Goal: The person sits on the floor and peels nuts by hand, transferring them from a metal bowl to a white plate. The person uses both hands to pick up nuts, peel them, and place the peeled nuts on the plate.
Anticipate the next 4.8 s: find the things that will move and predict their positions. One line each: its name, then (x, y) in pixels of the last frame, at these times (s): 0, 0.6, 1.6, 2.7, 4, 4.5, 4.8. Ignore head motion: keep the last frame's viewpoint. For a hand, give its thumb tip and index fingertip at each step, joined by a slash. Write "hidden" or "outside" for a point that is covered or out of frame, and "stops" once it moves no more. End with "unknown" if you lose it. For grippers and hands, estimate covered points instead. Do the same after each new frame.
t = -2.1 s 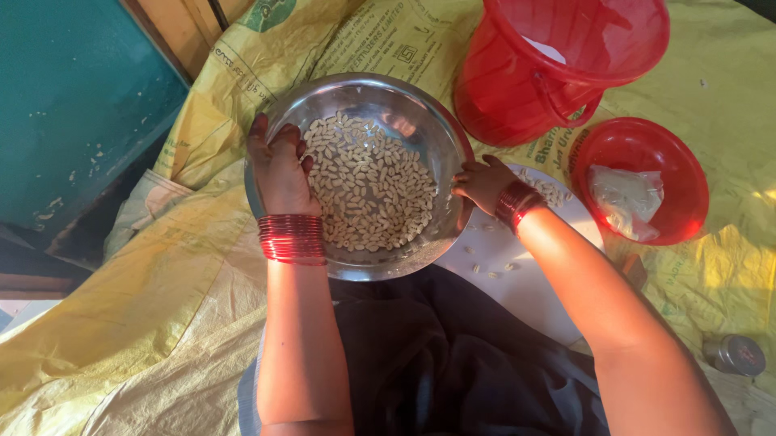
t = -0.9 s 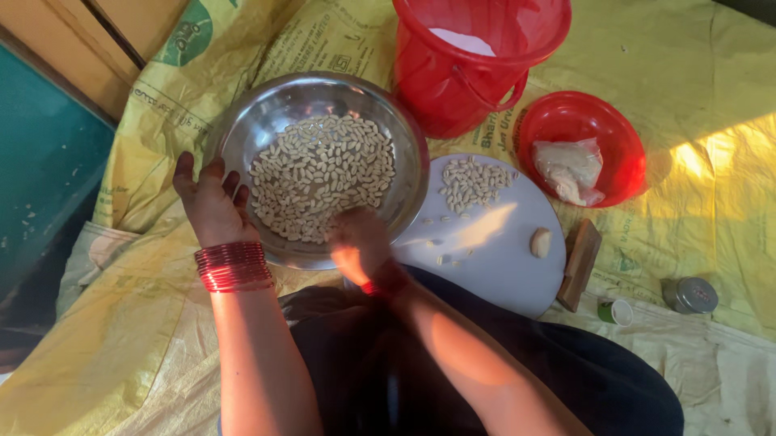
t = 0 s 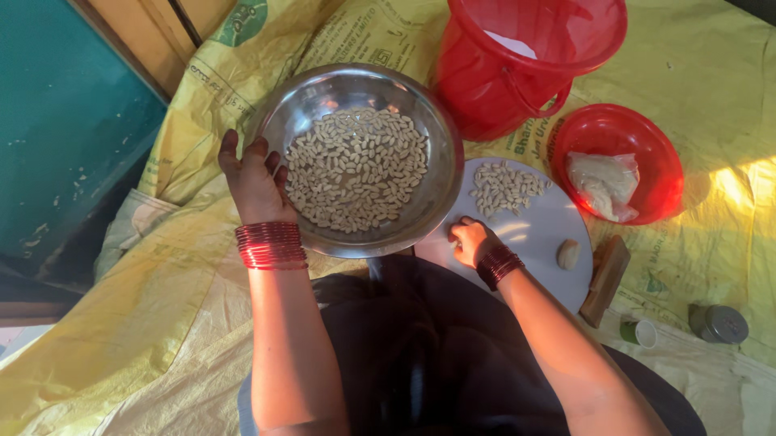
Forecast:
right hand: (458, 246)/(453, 239) (453, 209)/(447, 206) (400, 217)/(391, 214) (424, 196)/(419, 188) (465, 243)/(461, 234) (428, 205)/(418, 199) (428, 210)/(416, 205)

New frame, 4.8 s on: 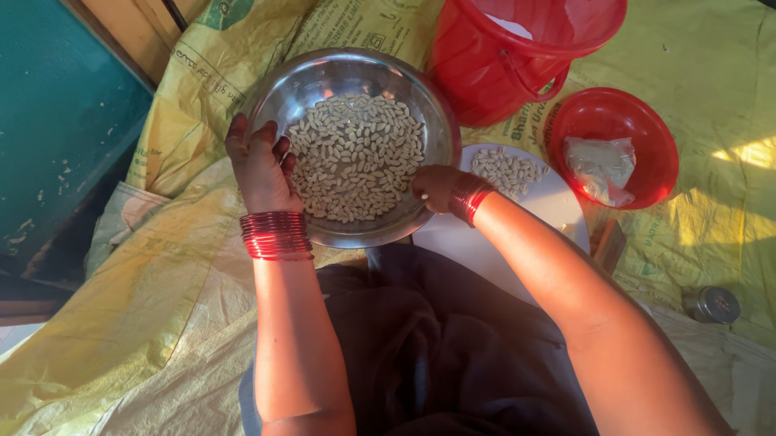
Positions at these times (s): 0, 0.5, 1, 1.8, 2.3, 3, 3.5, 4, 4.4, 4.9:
right hand: (431, 200)/(419, 195) (422, 201)/(414, 193) (481, 147)/(481, 141) (519, 188)/(542, 154) (513, 205)/(512, 183) (533, 204)/(538, 179) (493, 239)/(498, 213) (477, 253)/(483, 235) (489, 240)/(493, 230) (503, 207)/(499, 204)

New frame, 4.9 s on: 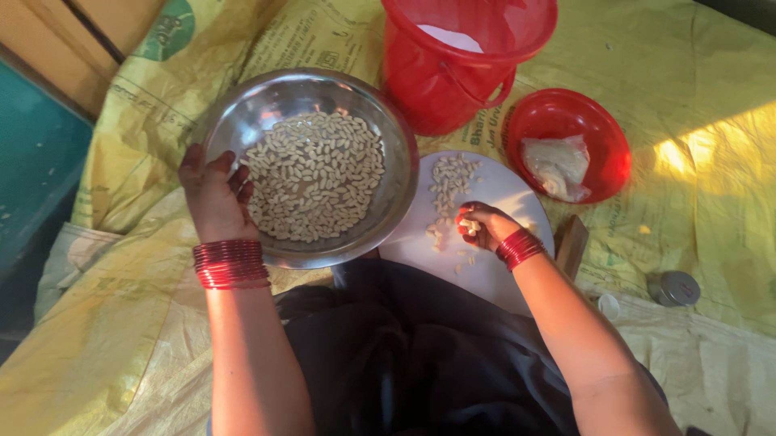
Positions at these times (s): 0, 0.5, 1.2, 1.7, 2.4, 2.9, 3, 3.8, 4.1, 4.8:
right hand: (465, 212)/(462, 209) (393, 202)/(383, 199) (409, 193)/(391, 187) (410, 188)/(402, 180) (408, 188)/(394, 184) (374, 222)/(367, 218) (369, 225)/(361, 220) (384, 210)/(372, 209) (384, 213)/(375, 209) (394, 195)/(380, 195)

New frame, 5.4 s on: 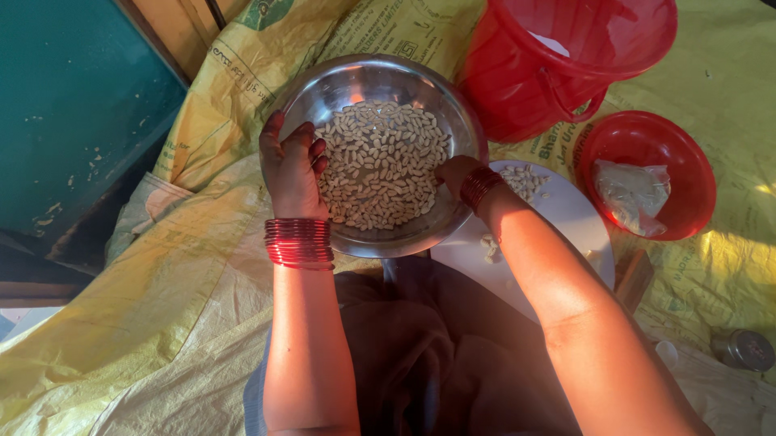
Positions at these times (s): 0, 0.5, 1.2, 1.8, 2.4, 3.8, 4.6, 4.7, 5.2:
right hand: (456, 187)/(439, 181) (439, 191)/(428, 185) (413, 208)/(409, 200) (416, 206)/(398, 196) (493, 202)/(483, 195) (427, 222)/(409, 214) (546, 238)/(550, 225) (530, 231)/(537, 220) (487, 250)/(487, 235)

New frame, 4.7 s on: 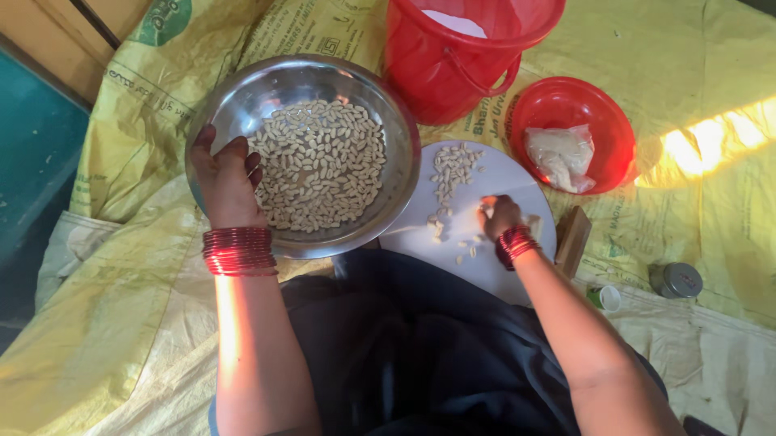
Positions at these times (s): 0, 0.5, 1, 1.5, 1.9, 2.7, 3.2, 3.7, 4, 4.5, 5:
right hand: (478, 210)/(483, 198) (438, 235)/(436, 220) (440, 243)/(438, 229) (473, 219)/(471, 209) (420, 194)/(415, 189) (364, 214)/(351, 215) (380, 215)/(362, 215) (390, 220)/(372, 212) (413, 206)/(394, 196) (353, 266)/(337, 240) (368, 257)/(360, 245)

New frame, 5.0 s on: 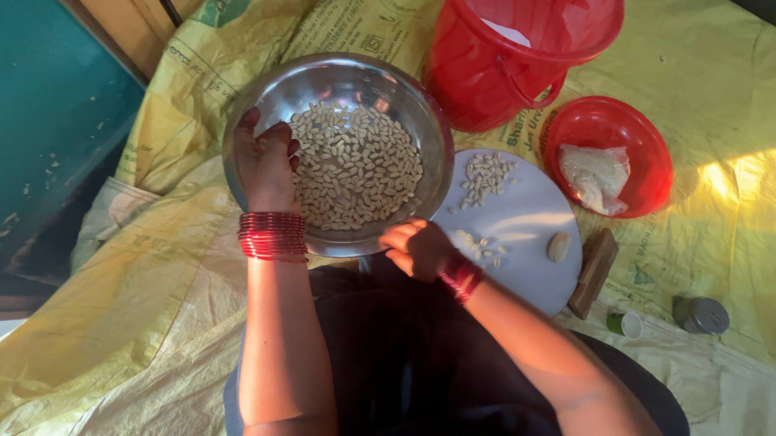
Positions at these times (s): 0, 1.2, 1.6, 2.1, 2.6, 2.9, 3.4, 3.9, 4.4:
right hand: (392, 255)/(385, 242) (457, 245)/(467, 214) (457, 248)/(456, 229) (471, 251)/(466, 238) (508, 225)/(506, 222) (462, 247)/(477, 226) (473, 239)/(474, 230) (491, 222)/(489, 218) (463, 232)/(469, 229)

